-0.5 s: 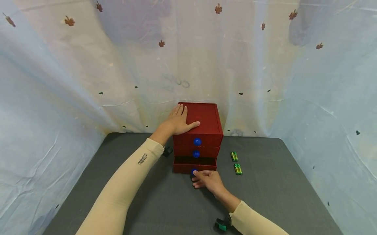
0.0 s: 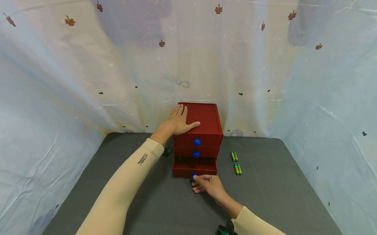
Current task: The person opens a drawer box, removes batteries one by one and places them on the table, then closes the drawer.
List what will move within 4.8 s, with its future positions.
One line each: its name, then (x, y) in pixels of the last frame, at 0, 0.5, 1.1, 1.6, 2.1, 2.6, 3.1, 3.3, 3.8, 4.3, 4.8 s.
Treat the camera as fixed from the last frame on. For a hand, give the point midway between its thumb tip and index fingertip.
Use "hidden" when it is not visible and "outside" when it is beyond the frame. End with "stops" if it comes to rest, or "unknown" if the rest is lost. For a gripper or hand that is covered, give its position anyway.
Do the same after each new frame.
red drawer with blue knob: (195, 167) (195, 169) (195, 172) (194, 175) (194, 177) (194, 178) stops
right hand: (191, 179) (191, 183) (191, 190) (191, 196) (191, 199) (191, 202) (192, 205) (192, 206) (193, 211) (196, 213) (196, 204)

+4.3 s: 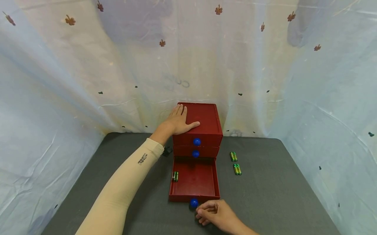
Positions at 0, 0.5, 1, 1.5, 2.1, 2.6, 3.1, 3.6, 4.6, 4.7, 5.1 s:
right hand: (195, 213) (196, 204) (194, 192) (189, 181) (183, 174) (180, 172) (178, 174) (176, 176) stops

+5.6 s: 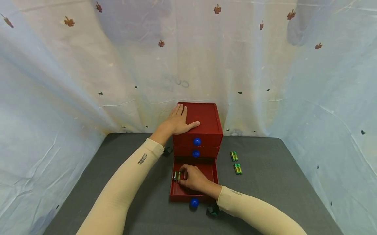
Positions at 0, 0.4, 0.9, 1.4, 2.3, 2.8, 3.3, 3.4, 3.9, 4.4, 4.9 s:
green and yellow battery: (179, 176) (180, 175) (184, 173) (191, 171) (206, 172) (216, 174) (226, 177) (227, 177) (236, 179) (242, 182) (243, 182)
right hand: (176, 178) (177, 177) (181, 175) (188, 173) (203, 175) (213, 176) (223, 179) (225, 180) (234, 181) (240, 183) (241, 184)

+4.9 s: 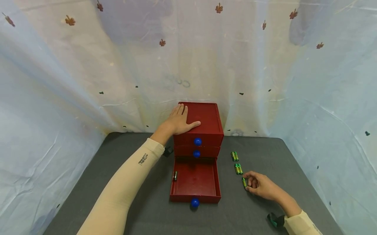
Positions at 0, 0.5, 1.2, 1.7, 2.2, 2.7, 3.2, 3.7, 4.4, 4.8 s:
right hand: (242, 184) (242, 184) (242, 184) (235, 180) (225, 179) (213, 177) (200, 176) (189, 174) (181, 175) (177, 176)

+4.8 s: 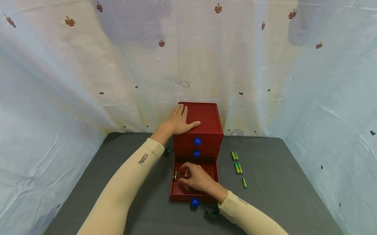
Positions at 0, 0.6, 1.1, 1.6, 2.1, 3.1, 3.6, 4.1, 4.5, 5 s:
black and green battery: (176, 176) (176, 176) (175, 175) (176, 176) (176, 177) (178, 174) (186, 174) (199, 174) (208, 173) (221, 172)
right hand: (177, 176) (174, 177) (173, 177) (172, 179) (173, 181) (175, 177) (184, 177) (196, 176) (205, 176) (219, 174)

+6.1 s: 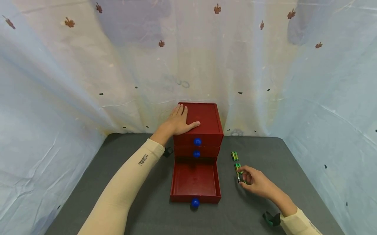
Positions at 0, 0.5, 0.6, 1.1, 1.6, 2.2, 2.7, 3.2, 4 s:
right hand: (236, 179) (238, 181) (238, 182) (238, 184) (239, 184) (239, 185) (235, 182) (225, 187) (210, 205)

